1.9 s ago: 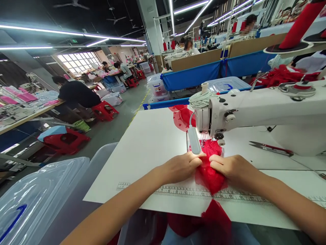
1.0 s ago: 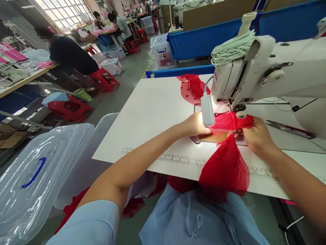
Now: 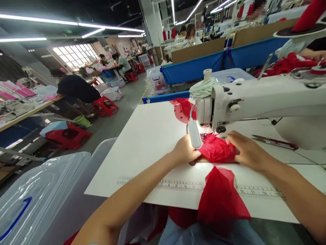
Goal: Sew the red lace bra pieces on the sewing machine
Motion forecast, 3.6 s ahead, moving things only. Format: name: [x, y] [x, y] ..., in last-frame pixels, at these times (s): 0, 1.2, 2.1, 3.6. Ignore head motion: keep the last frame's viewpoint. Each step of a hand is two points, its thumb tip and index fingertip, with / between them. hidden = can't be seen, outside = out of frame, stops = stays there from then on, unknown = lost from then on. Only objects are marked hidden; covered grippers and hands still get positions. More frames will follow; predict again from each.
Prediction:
red lace bra piece: [216, 149] [214, 157] stops
left hand: [202, 150]/[198, 152] [215, 178]/[205, 151] [215, 176]/[206, 150] [217, 182]/[206, 152]
right hand: [232, 149]/[219, 140] [227, 149]/[221, 157] stops

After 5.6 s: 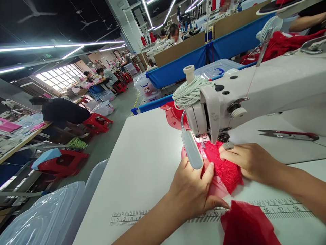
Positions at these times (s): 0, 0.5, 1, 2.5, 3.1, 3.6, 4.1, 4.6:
red lace bra piece: [223, 171] [221, 168] [220, 165] [212, 153] [216, 156] stops
left hand: [237, 213]/[210, 164] [234, 211]/[210, 161] [206, 173]/[206, 174] [206, 162]/[211, 163] [207, 166]/[207, 170] [232, 197]/[216, 170] [239, 213]/[214, 169] [231, 201]/[210, 162]
right hand: [241, 158]/[231, 165] [241, 156]/[229, 162] [225, 166]/[221, 157] [222, 152]/[227, 162] [229, 161]/[216, 159] [237, 164]/[227, 168] [231, 165]/[225, 168] [236, 161]/[225, 164]

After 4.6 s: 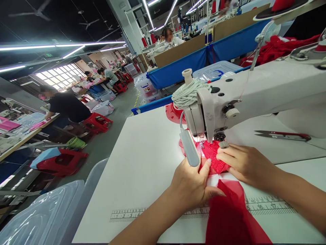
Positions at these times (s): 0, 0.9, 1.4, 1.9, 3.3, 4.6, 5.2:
red lace bra piece: [214, 157] [213, 156] [212, 154] [209, 149] [209, 150] [207, 148] [208, 145]
red mesh bra piece: [232, 214] [232, 214] [232, 214] [232, 214] [232, 210] [228, 206] [229, 203]
left hand: [226, 197]/[208, 161] [230, 200]/[209, 161] [229, 192]/[208, 159] [198, 162]/[200, 169] [220, 180]/[207, 161] [226, 187]/[205, 155] [232, 188]/[209, 155]
right hand: [232, 160]/[221, 163] [230, 156]/[219, 160] [225, 154]/[220, 159] [215, 161]/[212, 161] unknown

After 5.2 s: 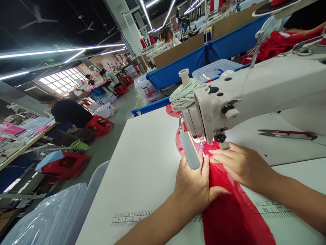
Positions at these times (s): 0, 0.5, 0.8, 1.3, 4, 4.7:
red lace bra piece: [209, 146] [207, 145] [206, 146] [204, 145] [186, 133] [186, 133]
red mesh bra piece: [232, 208] [232, 207] [233, 207] [232, 205] [235, 183] [245, 172]
bunch of red fabric pieces: hidden hidden hidden hidden [235, 241] outside
left hand: [235, 191]/[210, 157] [230, 188]/[205, 153] [236, 194]/[210, 158] [232, 187]/[209, 158] outside/[203, 236] outside
right hand: [229, 159]/[215, 161] [228, 156]/[211, 156] stops

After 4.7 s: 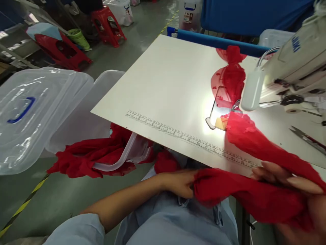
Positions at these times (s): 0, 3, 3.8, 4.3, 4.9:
red mesh bra piece: [255, 142] hidden [227, 151] [225, 156] [229, 150]
bunch of red fabric pieces: [244, 194] [131, 205] [186, 168] [200, 174] [252, 199]
left hand: [200, 197]/[214, 184] [142, 215]/[150, 205] [192, 178]/[195, 163] [214, 158]/[214, 165] [212, 143]/[208, 141]

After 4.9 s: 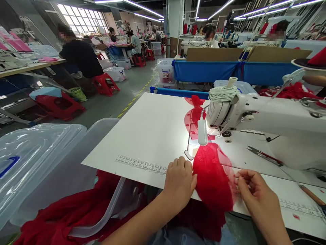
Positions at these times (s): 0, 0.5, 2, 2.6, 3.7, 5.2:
red mesh bra piece: [214, 177] [213, 169] [210, 183] [210, 178] [207, 181] [206, 182]
left hand: [193, 174]/[190, 173] [212, 159]/[208, 162] [211, 154]/[202, 156] [203, 160]/[205, 162] [201, 153]/[200, 156] [198, 153]/[205, 148]
right hand: [239, 176]/[238, 175] [228, 165]/[209, 164] [213, 160]/[213, 154] [218, 151]/[215, 147] [214, 157]/[203, 150] [217, 155]/[207, 152]

